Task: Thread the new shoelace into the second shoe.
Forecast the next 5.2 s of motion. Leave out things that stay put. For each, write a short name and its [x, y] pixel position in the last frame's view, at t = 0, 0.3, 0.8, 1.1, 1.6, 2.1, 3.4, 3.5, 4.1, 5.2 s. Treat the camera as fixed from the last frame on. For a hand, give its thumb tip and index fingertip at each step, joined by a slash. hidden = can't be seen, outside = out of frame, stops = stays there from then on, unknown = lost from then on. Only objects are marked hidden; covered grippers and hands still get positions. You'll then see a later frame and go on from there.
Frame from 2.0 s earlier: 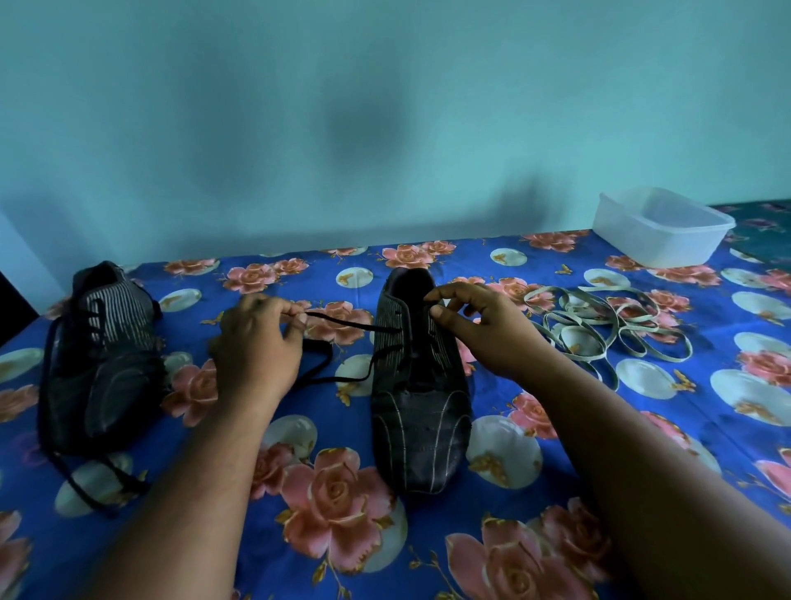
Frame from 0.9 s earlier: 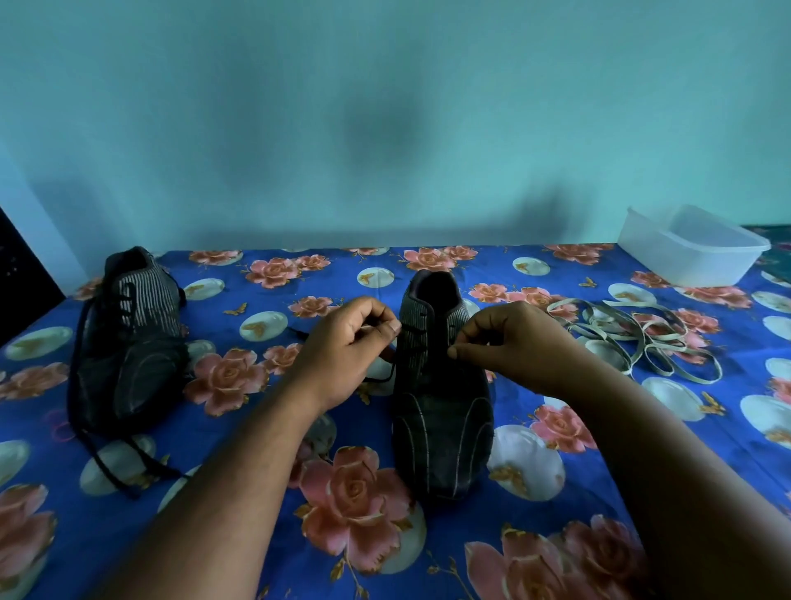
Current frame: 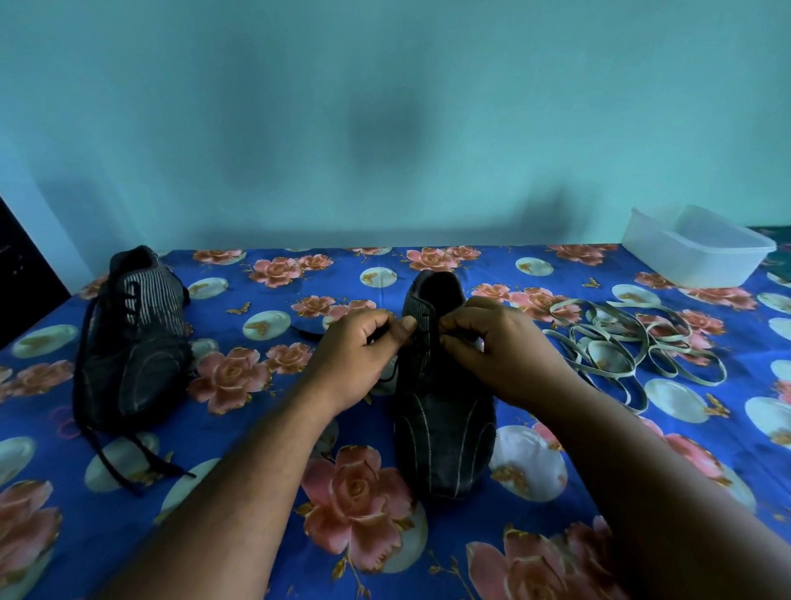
left hand: [411, 319]/[409, 341] [413, 326]/[398, 345] [414, 327]/[409, 325] [432, 326]/[412, 337] [429, 333]/[414, 336] [395, 331]/[404, 328] [421, 329]/[414, 325] [420, 327]/[414, 331] [420, 325]/[419, 339] [409, 324]/[412, 332]

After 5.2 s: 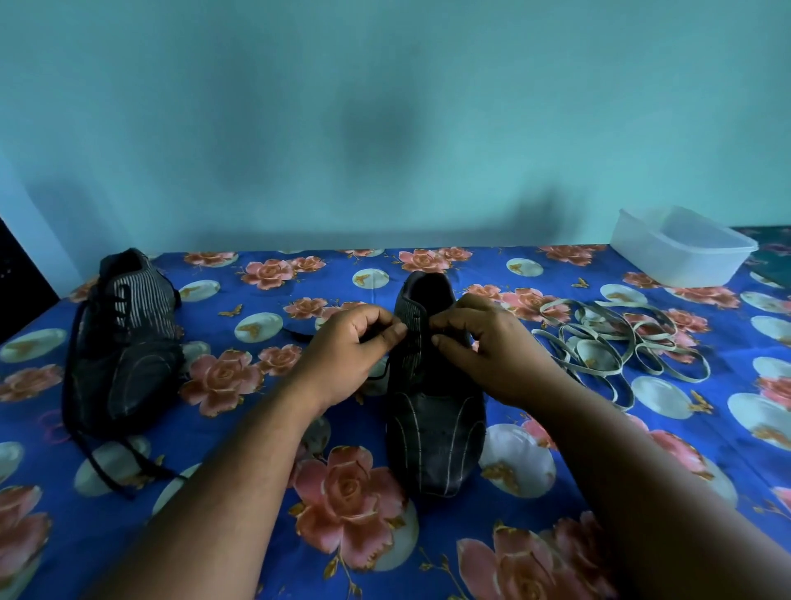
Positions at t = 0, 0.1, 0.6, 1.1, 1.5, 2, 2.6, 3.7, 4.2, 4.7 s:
black shoelace: [414, 341] [413, 342] [415, 341] [412, 341] [416, 340] [416, 342] [419, 344] [421, 344] [411, 338] [395, 332]
left hand: [401, 325]/[403, 333] [398, 321]/[400, 329] [405, 322]/[393, 336] [405, 324]/[392, 320] [405, 320]/[401, 346] [409, 324]/[404, 338] [408, 337]/[406, 331] [413, 331]/[411, 334] [389, 334]/[394, 333] [350, 322]/[349, 326]
right hand: [436, 336]/[426, 326] [434, 333]/[425, 327] [431, 336]/[425, 328] [430, 336]/[423, 328] [430, 331]/[428, 328] [431, 336]/[433, 330] [437, 333]/[429, 338] [430, 336]/[426, 335] [447, 328]/[431, 313] [441, 347]/[436, 310]

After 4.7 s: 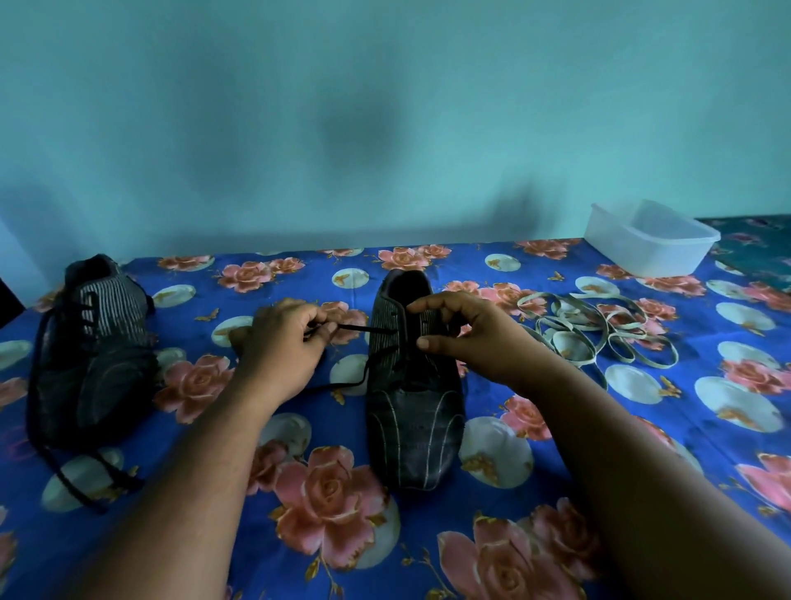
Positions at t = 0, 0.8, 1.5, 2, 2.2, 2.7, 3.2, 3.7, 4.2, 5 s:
black shoelace: [374, 330] [380, 335] [377, 332] [447, 292] [465, 299] [410, 331] [436, 317] [421, 329] [404, 291] [445, 302]
left hand: [328, 322]/[328, 326] [384, 356]/[361, 373] [375, 299]/[383, 331] [406, 333]/[404, 349] [404, 337]/[406, 350] [404, 330]/[408, 333] [393, 321]/[395, 335] [415, 315]/[430, 317] [344, 299]/[351, 318] [439, 304]/[441, 300]
right hand: [420, 344]/[413, 307] [417, 328]/[418, 310] [389, 331]/[399, 328] [491, 245]/[497, 262] [530, 260]/[535, 265] [415, 323]/[410, 318] [450, 294]/[466, 334] [427, 325]/[435, 344] [474, 263]/[462, 285] [455, 290]/[450, 304]

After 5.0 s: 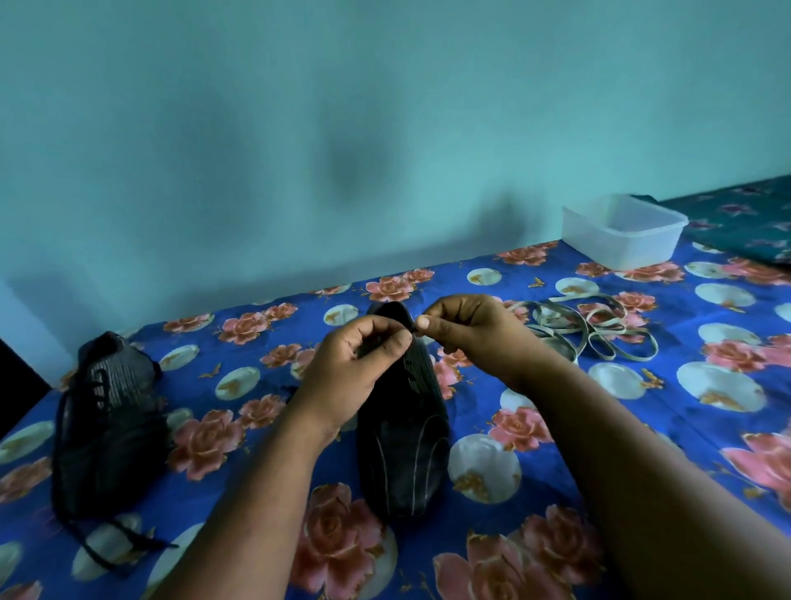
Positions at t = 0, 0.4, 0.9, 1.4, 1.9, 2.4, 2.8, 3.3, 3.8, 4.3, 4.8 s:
black shoelace: [413, 334] [399, 345] [402, 344] [404, 344] [404, 346] [407, 345] [409, 346] [402, 359] stops
left hand: [407, 337]/[410, 332] [386, 341]/[388, 339] [390, 344]/[391, 333] [397, 344]/[399, 338] [399, 347]/[399, 340] [403, 349]/[402, 339] [406, 348]/[402, 343] [394, 345]/[395, 344] [391, 350]/[392, 350] [397, 362]/[399, 356] [402, 358]/[405, 350]
right hand: [418, 323]/[420, 334] [412, 339]/[416, 344] [413, 348]/[412, 342] [410, 345]/[418, 343] [413, 350]/[408, 345] [411, 348]/[414, 347] [413, 341]/[415, 347] [418, 332]/[397, 322] [426, 336]/[412, 330] [422, 339]/[408, 330] [420, 360]/[417, 349]

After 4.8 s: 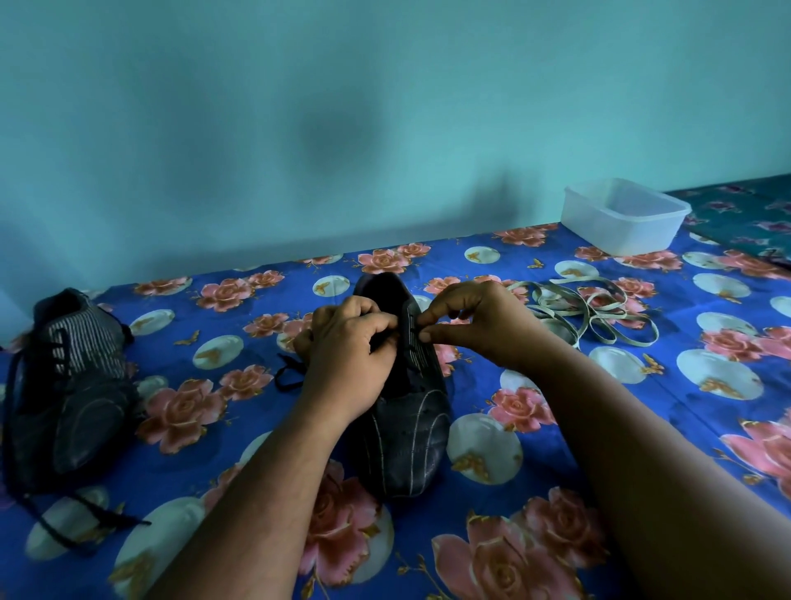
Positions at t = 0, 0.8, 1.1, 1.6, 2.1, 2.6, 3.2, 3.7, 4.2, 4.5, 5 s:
black shoe with white stitching: [404, 390] [400, 386] [400, 386] [400, 386] [400, 386] [400, 386] [414, 365] [413, 362] [416, 363] [407, 380] [401, 392]
black shoelace: [408, 333] [425, 329] [423, 329] [415, 333] [422, 328] [406, 337] [407, 326] [412, 319] [421, 318] [415, 327] [408, 326]
left hand: [401, 331]/[405, 323] [356, 322]/[356, 307] [347, 321]/[352, 340] [350, 325]/[359, 344] [350, 331]/[356, 336] [335, 327]/[341, 343] [342, 339]/[340, 354] [333, 326]/[339, 330] [392, 340]/[354, 340] [391, 355]/[347, 330] [387, 330]/[372, 311]
right hand: [421, 334]/[418, 322] [479, 280]/[477, 281] [521, 271]/[515, 276] [432, 326]/[433, 327] [506, 278]/[507, 282] [431, 328]/[437, 329] [455, 294]/[456, 300] [486, 269]/[485, 268] [430, 322]/[464, 348] [424, 336]/[449, 362] [416, 310]/[426, 333]

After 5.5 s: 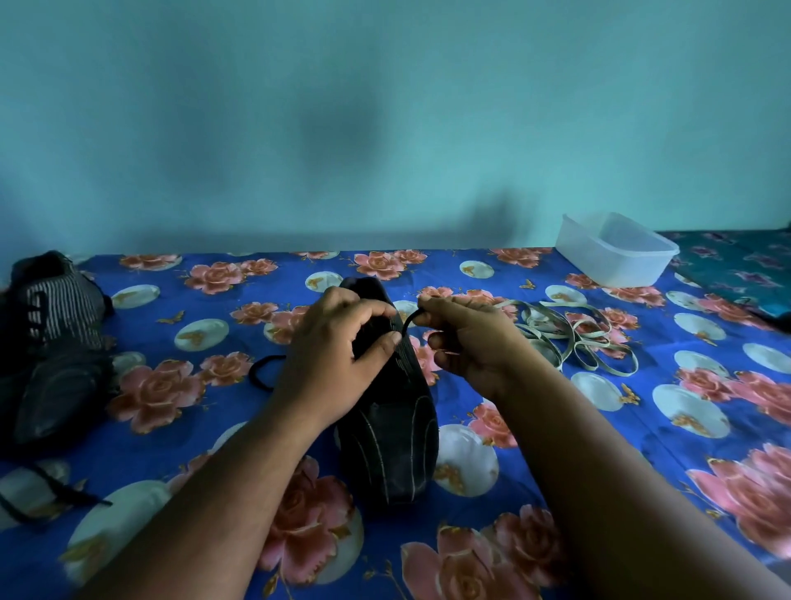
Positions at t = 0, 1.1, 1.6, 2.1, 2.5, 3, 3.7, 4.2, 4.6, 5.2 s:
black shoe with white stitching: [387, 398] [387, 400] [386, 398] [384, 398] [383, 396] [399, 415] stops
black shoelace: [409, 320] [459, 326] [463, 374] [407, 344] [410, 347] [386, 351] [380, 346] [389, 357] [367, 339] [383, 360]
left hand: [395, 330]/[392, 311] [400, 351]/[393, 349] [410, 325]/[402, 317] [383, 301]/[389, 304] [344, 301]/[357, 286] [367, 332]/[379, 319] [368, 340]/[368, 311] [357, 335]/[360, 340] [298, 305]/[312, 310] [365, 329]/[360, 338]
right hand: [421, 299]/[419, 308] [557, 289]/[550, 290] [506, 258]/[494, 276] [395, 296]/[398, 294] [403, 304]/[399, 311] [393, 325]/[393, 323] [388, 343]/[384, 336] [413, 319]/[401, 324] stops

